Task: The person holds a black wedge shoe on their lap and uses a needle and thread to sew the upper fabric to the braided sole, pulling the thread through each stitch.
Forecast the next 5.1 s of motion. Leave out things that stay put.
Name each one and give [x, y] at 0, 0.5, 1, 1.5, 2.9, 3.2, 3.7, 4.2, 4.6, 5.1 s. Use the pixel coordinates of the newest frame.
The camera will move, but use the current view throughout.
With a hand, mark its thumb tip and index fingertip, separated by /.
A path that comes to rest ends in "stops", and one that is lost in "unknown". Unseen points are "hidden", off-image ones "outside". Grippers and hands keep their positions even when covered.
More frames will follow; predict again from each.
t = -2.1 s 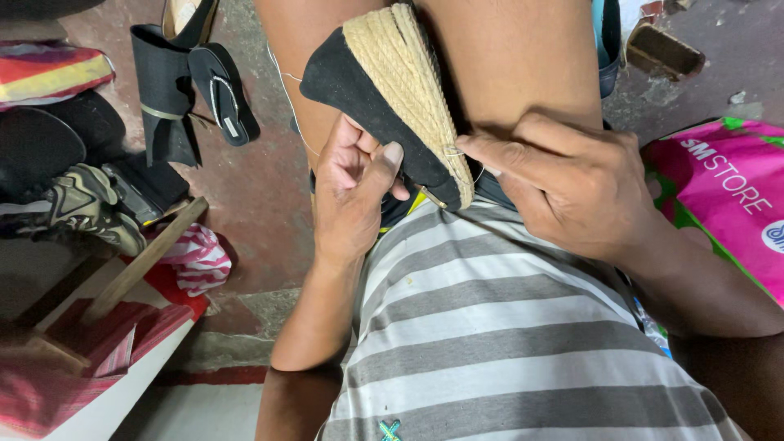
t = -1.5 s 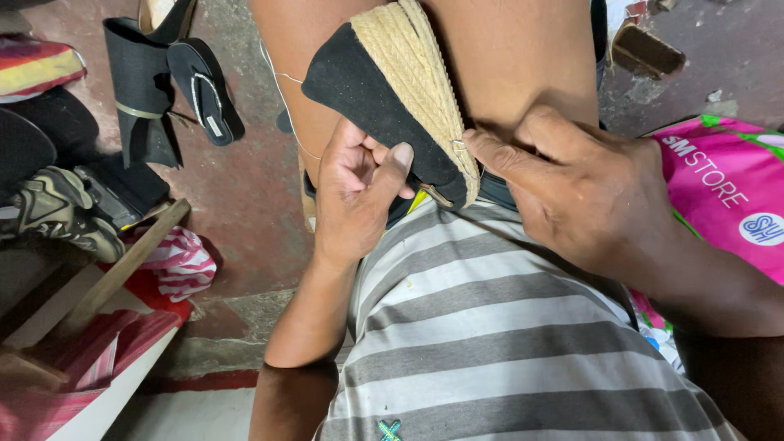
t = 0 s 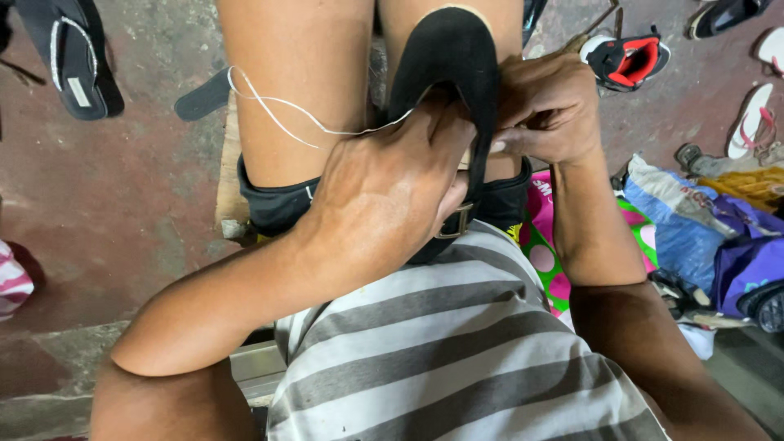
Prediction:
black wedge shoe with braided sole: [466, 123] [462, 122] [443, 116] [439, 112] [433, 97] [432, 102] [433, 108] [434, 94] [442, 74] [463, 63]
wooden-handled stitching awl: hidden hidden [523, 125] [529, 120] [486, 135] [493, 139] [493, 134] [526, 131] [514, 149] [545, 152]
white thread: [288, 104] [284, 106] [289, 116] [284, 107] [485, 153] [483, 152] [478, 136] [481, 135] [494, 146] [501, 141]
left hand: [456, 176]/[466, 122] [458, 182]/[467, 93] [444, 163]/[431, 136] [396, 166]/[370, 99] [429, 138]/[431, 132] [425, 151]/[430, 141] [435, 153]/[438, 141] [408, 141]/[403, 121] [490, 134]/[497, 112] [477, 142]/[494, 96]
right hand: [487, 148]/[502, 132] [485, 155]/[492, 137] [486, 129]/[499, 127] [501, 137]/[492, 127] [519, 139]/[508, 132] [521, 135]/[524, 129] [488, 149]/[525, 131] [516, 141]/[569, 126] [501, 149]/[547, 134] [515, 168]/[517, 161]

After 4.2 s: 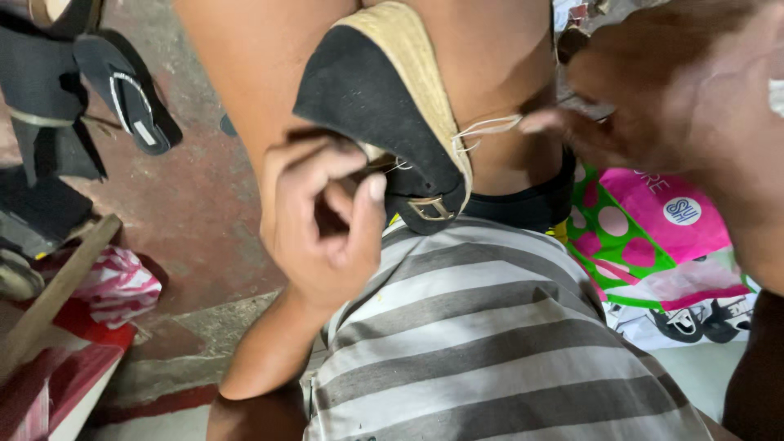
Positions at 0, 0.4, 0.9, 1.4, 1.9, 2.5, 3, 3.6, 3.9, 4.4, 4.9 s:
black wedge shoe with braided sole: [398, 113] [399, 92] [409, 85] [387, 78] [386, 87] [383, 88] [386, 90] [409, 112] [409, 108] [394, 118] [396, 117]
wooden-handled stitching awl: [545, 113] [527, 141] [560, 148] [478, 161] [491, 163] [507, 166] [594, 77] [563, 155] [511, 153] [513, 160] [508, 154]
white thread: [488, 126] [490, 151] [487, 154] [439, 176] [511, 98] [449, 180] [502, 109] [502, 135] [352, 157] [293, 138] [377, 153]
left hand: [378, 170]/[363, 155] [473, 146]/[475, 124] [447, 170]/[456, 116] [476, 177]/[467, 68] [489, 203]/[450, 70] [487, 180]/[467, 77] [492, 203]/[455, 89] [413, 171]/[400, 143] [313, 173]/[317, 176] [376, 173]/[368, 149] [369, 160]/[360, 165]
right hand: [532, 128]/[605, 98] [511, 143]/[570, 117] [521, 174]/[523, 165] [446, 169]/[475, 157] [515, 132]/[533, 117] [473, 171]/[484, 156] [644, 78]/[632, 53] [534, 175]/[549, 111] [447, 179]/[482, 103] [465, 201]/[501, 71] [468, 172]/[483, 146]

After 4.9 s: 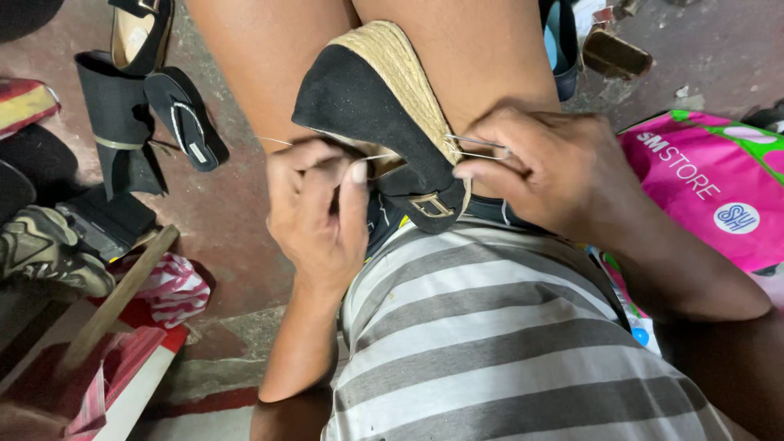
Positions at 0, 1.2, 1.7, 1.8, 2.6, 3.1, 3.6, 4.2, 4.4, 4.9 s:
black wedge shoe with braided sole: [390, 123] [396, 118] [375, 117] [376, 114] [386, 117] [387, 125] [420, 116] [414, 128] [412, 128] [387, 131]
wooden-handled stitching awl: [502, 151] hidden [517, 151] [465, 152] [455, 149] [449, 147] [477, 130] [513, 109] [510, 110] [508, 95]
white thread: [374, 157] [309, 158] [285, 138] [288, 134] [285, 142] [277, 154] [258, 164] [269, 150] [269, 149] [252, 146]
left hand: [365, 163]/[358, 168] [417, 179]/[388, 184] [393, 165]/[390, 136] [394, 165]/[391, 137] [409, 169]/[390, 169] [406, 176]/[386, 156] [440, 190]/[408, 153] [427, 185]/[391, 124] [427, 184]/[388, 115] [409, 202]/[375, 161]
right hand: [464, 170]/[477, 145] [438, 118]/[462, 134] [510, 138]/[486, 117] [481, 160]/[455, 139] [497, 158]/[458, 131] [492, 126]/[457, 119] [494, 126]/[509, 99] [476, 136]/[487, 116] [474, 131]/[481, 116] [485, 130]/[491, 112]

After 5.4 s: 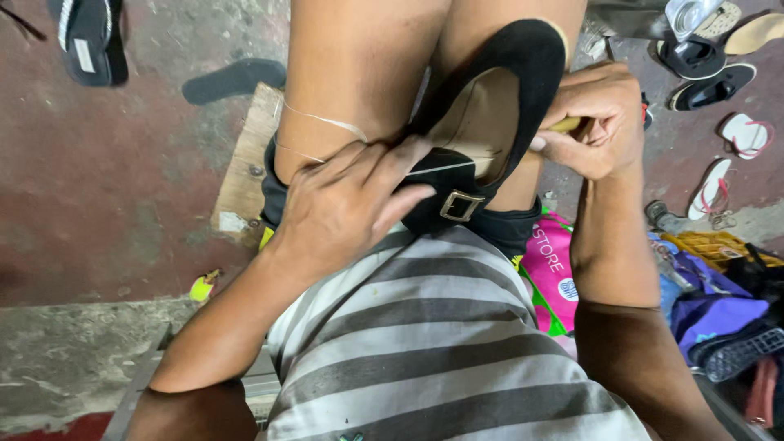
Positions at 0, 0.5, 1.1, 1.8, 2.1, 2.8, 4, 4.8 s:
black wedge shoe with braided sole: [488, 126] [479, 99] [461, 100] [468, 115] [471, 116] [498, 84] [491, 84] [493, 79]
wooden-handled stitching awl: [557, 126] [501, 137] [509, 130] [519, 143] [547, 126] [556, 165] [540, 170] [562, 169]
white thread: [337, 125] [350, 100] [354, 102] [350, 118] [516, 141] [507, 137] [421, 107] [563, 77]
left hand: [427, 194]/[419, 142] [429, 114]/[428, 129] [444, 141]/[434, 139] [462, 156]/[456, 152] [447, 153]/[444, 140] [506, 136]/[512, 126] [521, 179]/[568, 93] [519, 186]/[544, 71]
right hand: [539, 140]/[542, 127] [522, 143]/[514, 127] [537, 141]/[539, 133] [519, 152]/[559, 130] [529, 149]/[594, 121] [511, 172]/[528, 149] [508, 179]/[521, 173] [626, 140]/[613, 128]

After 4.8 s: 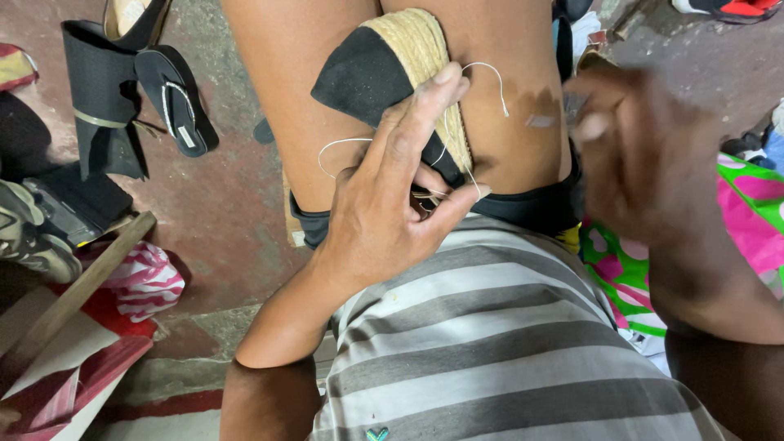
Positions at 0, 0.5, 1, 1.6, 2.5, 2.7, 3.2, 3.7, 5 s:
black wedge shoe with braided sole: [398, 96] [407, 114] [415, 104] [422, 109] [406, 113] [405, 115] [411, 111] [397, 119] [417, 125]
wooden-handled stitching awl: [532, 156] [546, 154] [502, 141] [499, 99] [517, 103] [487, 125] [528, 124] [459, 136] [493, 106]
white thread: [480, 65] [486, 139] [335, 152] [316, 116] [311, 146] [308, 154] [314, 145] [303, 147] [316, 156]
left hand: [478, 190]/[438, 75] [385, 171]/[368, 147] [250, 145]/[244, 173] [412, 153]/[388, 163] [414, 159]/[398, 155] [421, 170]/[402, 171] [445, 163]/[411, 150] [410, 154]/[400, 149] [442, 185]/[399, 160]
right hand: [618, 99]/[596, 88] [529, 169]/[542, 97] [448, 172]/[477, 93] [489, 124]/[487, 36] [498, 101]/[501, 126] [449, 121]/[476, 135] [520, 86]/[485, 112] [488, 147]/[464, 123] [492, 125]/[513, 98]

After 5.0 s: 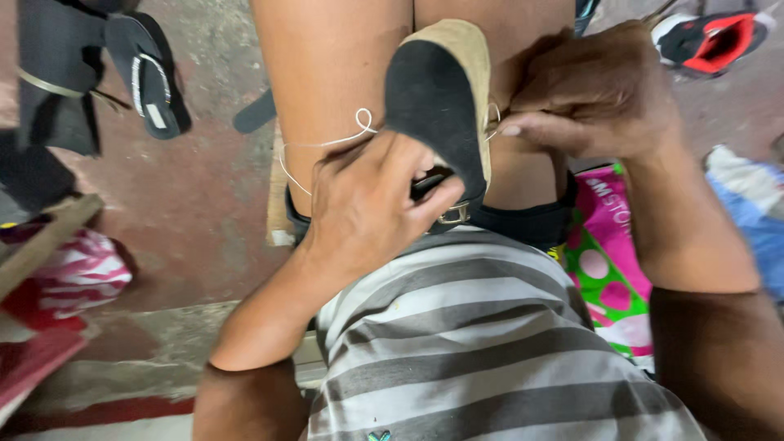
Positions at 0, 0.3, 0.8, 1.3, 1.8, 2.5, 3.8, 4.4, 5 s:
black wedge shoe with braided sole: [443, 120] [447, 149] [438, 159] [446, 163] [458, 135] [446, 114] [454, 104] [467, 103] [465, 106]
wooden-handled stitching awl: [505, 115] [539, 102] [536, 106] [528, 119] [540, 102] [562, 124] [494, 125] [515, 124] [514, 122]
white thread: [337, 138] [301, 152] [312, 138] [313, 144] [368, 184] [370, 190] [484, 116] [405, 159] [412, 140]
left hand: [456, 182]/[424, 150] [464, 184]/[449, 115] [458, 179]/[430, 124] [459, 196]/[435, 119] [374, 203]/[344, 186] [304, 194]/[318, 200] [442, 136]/[445, 110] [379, 168]/[364, 135] [391, 122]/[404, 132]
right hand: [503, 132]/[523, 110] [505, 123]/[523, 107] [495, 125]/[516, 114] [488, 145]/[510, 128] [505, 124]/[521, 113] [519, 139]/[510, 127] [534, 134]/[524, 121] [530, 132]/[531, 117] [533, 130]/[532, 121]

